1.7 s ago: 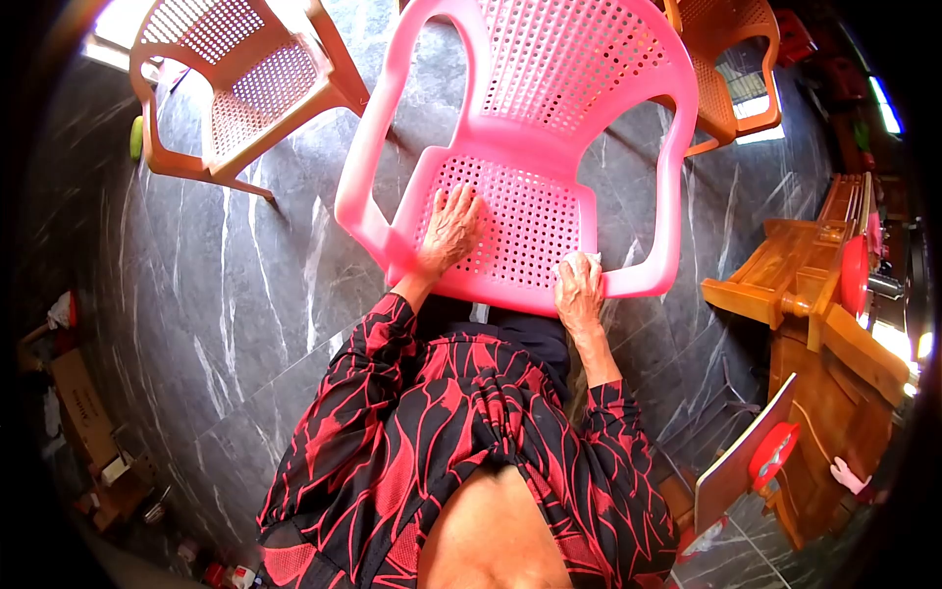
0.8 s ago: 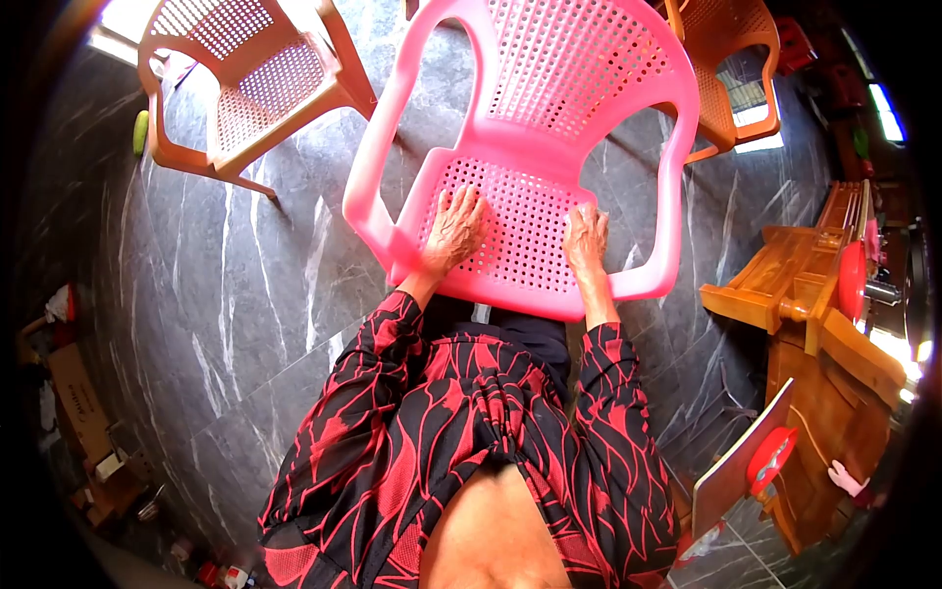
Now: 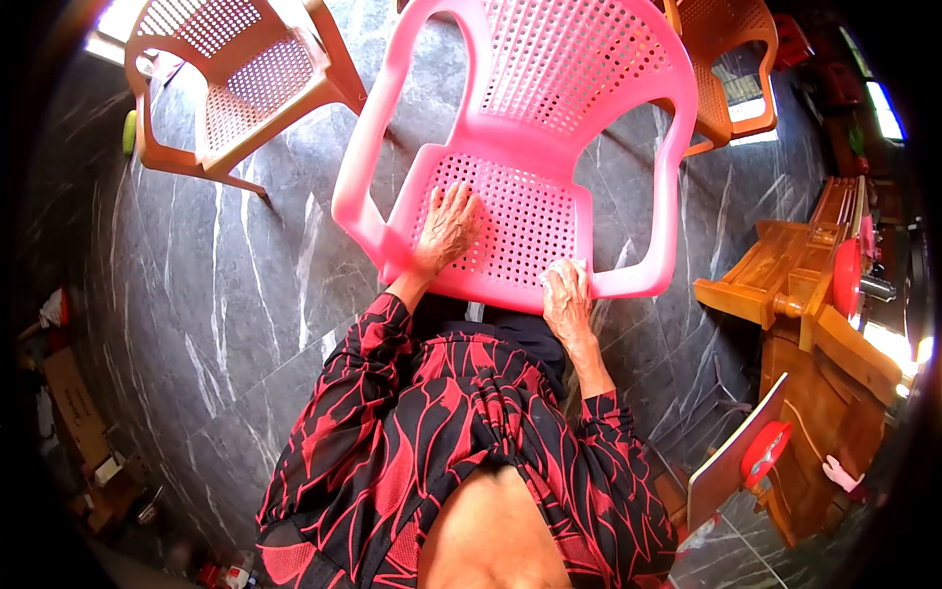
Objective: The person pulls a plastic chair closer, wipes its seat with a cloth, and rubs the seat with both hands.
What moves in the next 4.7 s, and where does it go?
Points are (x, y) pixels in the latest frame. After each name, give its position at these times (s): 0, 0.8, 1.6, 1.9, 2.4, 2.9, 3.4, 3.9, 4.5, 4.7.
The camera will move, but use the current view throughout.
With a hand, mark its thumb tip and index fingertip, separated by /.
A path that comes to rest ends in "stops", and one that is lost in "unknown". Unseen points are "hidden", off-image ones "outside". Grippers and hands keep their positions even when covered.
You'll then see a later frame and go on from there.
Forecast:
small grey-white cloth: (561, 272) (560, 220) (545, 264) (549, 249) (554, 215) (552, 210) (543, 245) (542, 256) (550, 213) (549, 207)
right hand: (548, 286)/(549, 275) (545, 226)/(548, 220) (534, 275)/(535, 265) (535, 260)/(537, 251) (542, 221)/(543, 215) (539, 216)/(540, 209) (530, 259)/(529, 248) (528, 268)/(530, 259) (534, 219)/(537, 215) (535, 211)/(539, 208)

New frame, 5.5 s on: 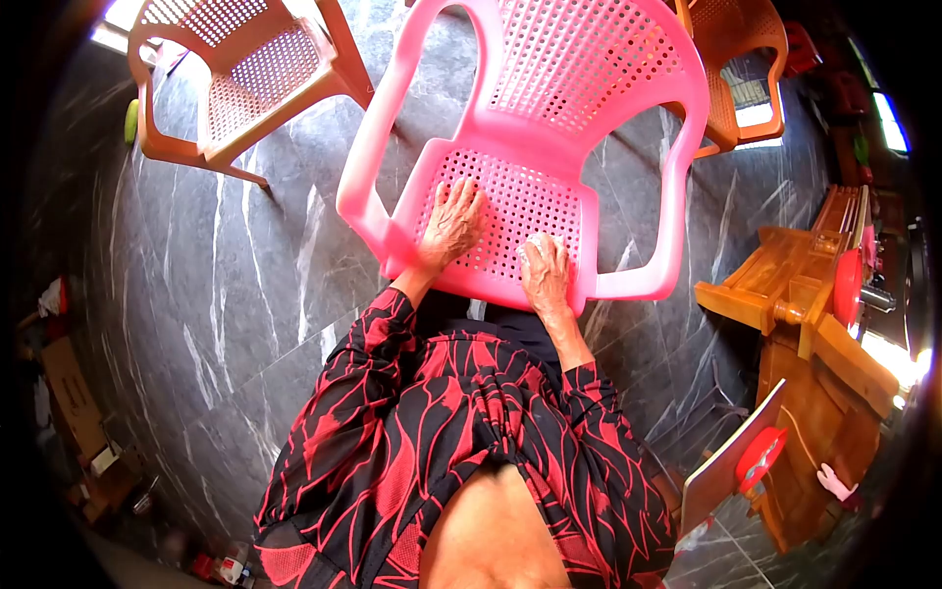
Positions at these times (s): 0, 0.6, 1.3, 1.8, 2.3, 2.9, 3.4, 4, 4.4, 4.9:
small grey-white cloth: (540, 244) (548, 208) (546, 211) (537, 237) (532, 264) (539, 226) (528, 241) (524, 245) (531, 216) (538, 187)
right hand: (524, 258)/(527, 245) (532, 214)/(536, 210) (530, 220)/(533, 211) (524, 249)/(525, 238) (519, 280)/(519, 266) (522, 236)/(525, 227) (514, 249)/(515, 238) (508, 258)/(509, 248) (515, 226)/(518, 214) (526, 193)/(528, 189)

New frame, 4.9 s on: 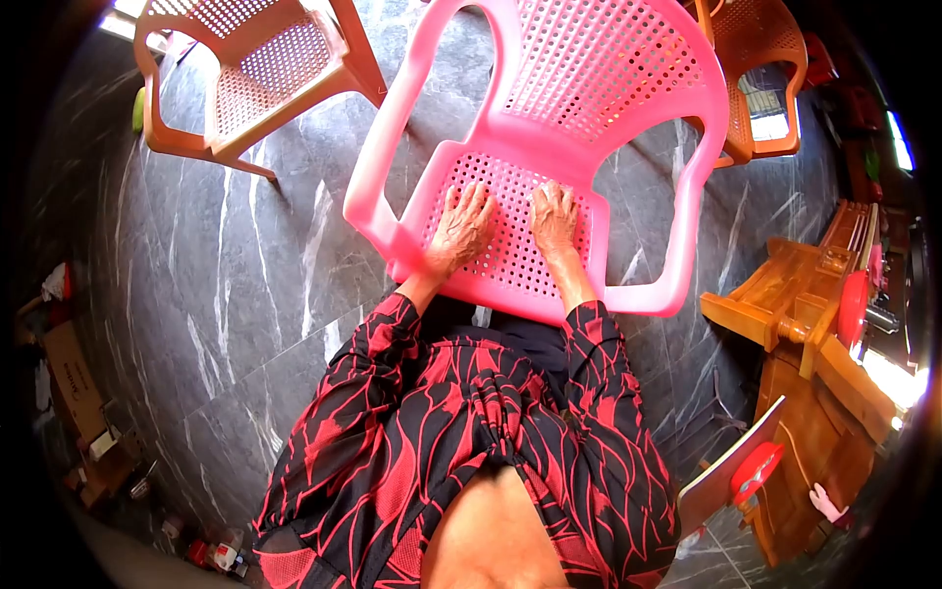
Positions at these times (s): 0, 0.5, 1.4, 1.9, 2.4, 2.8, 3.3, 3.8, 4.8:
small grey-white cloth: (549, 194) (552, 178) (525, 245) (523, 252) (539, 201) (543, 183) (537, 210) (514, 264) (534, 204)
right hand: (537, 200)/(538, 196) (541, 179)/(543, 174) (513, 258)/(511, 245) (514, 267)/(512, 256) (530, 211)/(530, 201) (535, 193)/(536, 182) (528, 222)/(524, 208) (509, 281)/(503, 266) (522, 215)/(521, 200)

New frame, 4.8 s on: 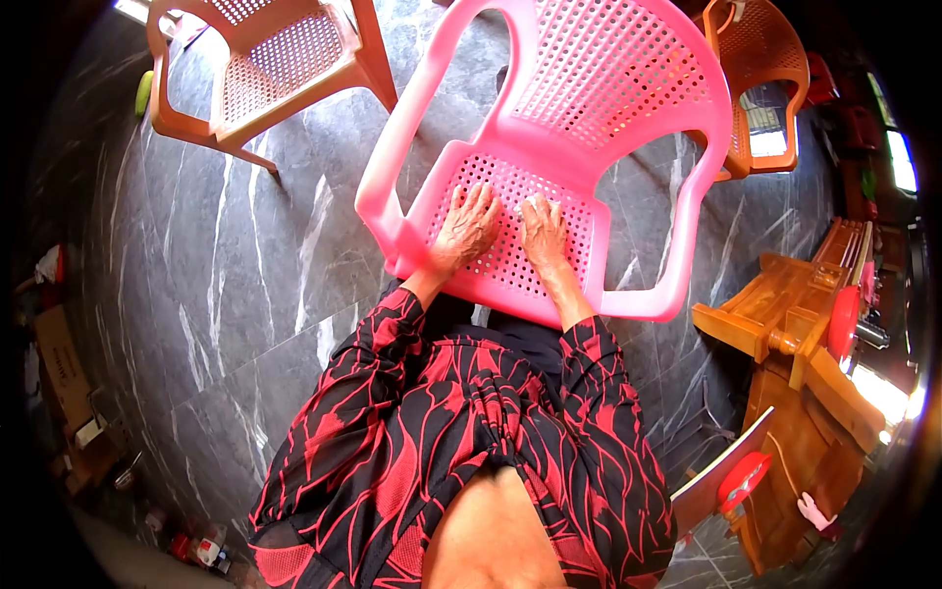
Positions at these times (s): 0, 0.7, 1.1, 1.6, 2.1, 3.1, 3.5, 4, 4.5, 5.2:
small grey-white cloth: (537, 208) (539, 190) (531, 194) (519, 223) (510, 251) (541, 183) (541, 181) (529, 206) (515, 242) (510, 244)
right hand: (525, 218)/(525, 204) (531, 199)/(526, 188) (521, 205)/(519, 193) (507, 238)/(508, 223) (501, 268)/(498, 253) (533, 192)/(533, 180) (533, 192)/(532, 178) (518, 219)/(515, 201) (506, 261)/(503, 245) (500, 262)/(498, 245)

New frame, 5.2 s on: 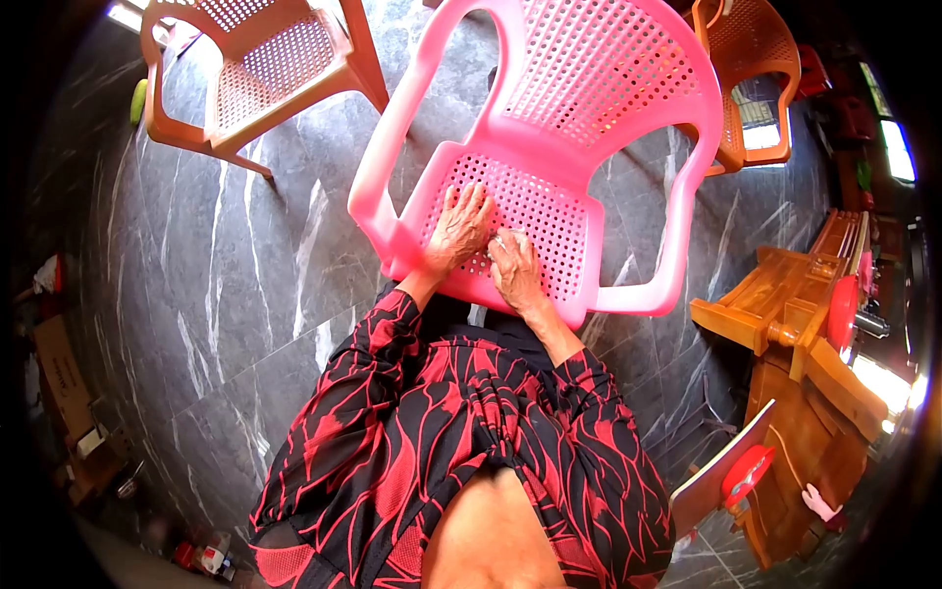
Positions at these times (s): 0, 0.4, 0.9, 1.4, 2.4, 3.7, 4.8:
small grey-white cloth: (505, 243) (511, 218) (517, 199) (520, 177) (514, 206) (495, 264) (500, 251)
left hand: (483, 220)/(489, 199) (482, 221)/(489, 200) (480, 220)/(490, 199) (481, 221)/(490, 197) (479, 220)/(484, 196) (482, 218)/(485, 198) (469, 240)/(475, 227)
right hand: (494, 261)/(492, 245) (503, 235)/(498, 216) (507, 212)/(505, 195) (515, 185)/(515, 174) (506, 219)/(502, 202) (493, 282)/(487, 271) (490, 272)/(484, 260)

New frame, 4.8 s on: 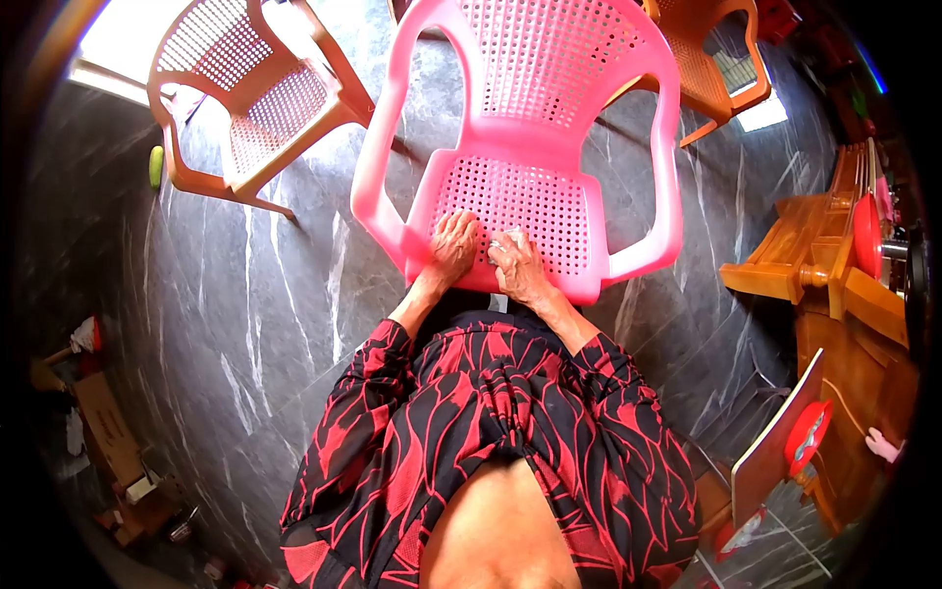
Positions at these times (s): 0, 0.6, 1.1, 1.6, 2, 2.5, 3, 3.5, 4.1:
small grey-white cloth: (505, 243) (506, 243) (522, 196) (508, 244) (507, 231) (528, 233) (504, 216) (506, 198) (489, 204)
left hand: (473, 237)/(476, 224) (476, 233)/(475, 219) (484, 232)/(482, 220) (478, 235)/(477, 224) (481, 234)/(479, 219) (518, 258)/(513, 224) (482, 232)/(491, 215) (503, 211)/(502, 203) (492, 220)/(487, 211)
right hand: (499, 265)/(491, 254) (504, 259)/(497, 250) (513, 202)/(513, 195) (511, 266)/(502, 241) (509, 240)/(509, 209) (578, 222)/(574, 196) (645, 131)/(664, 98) stops

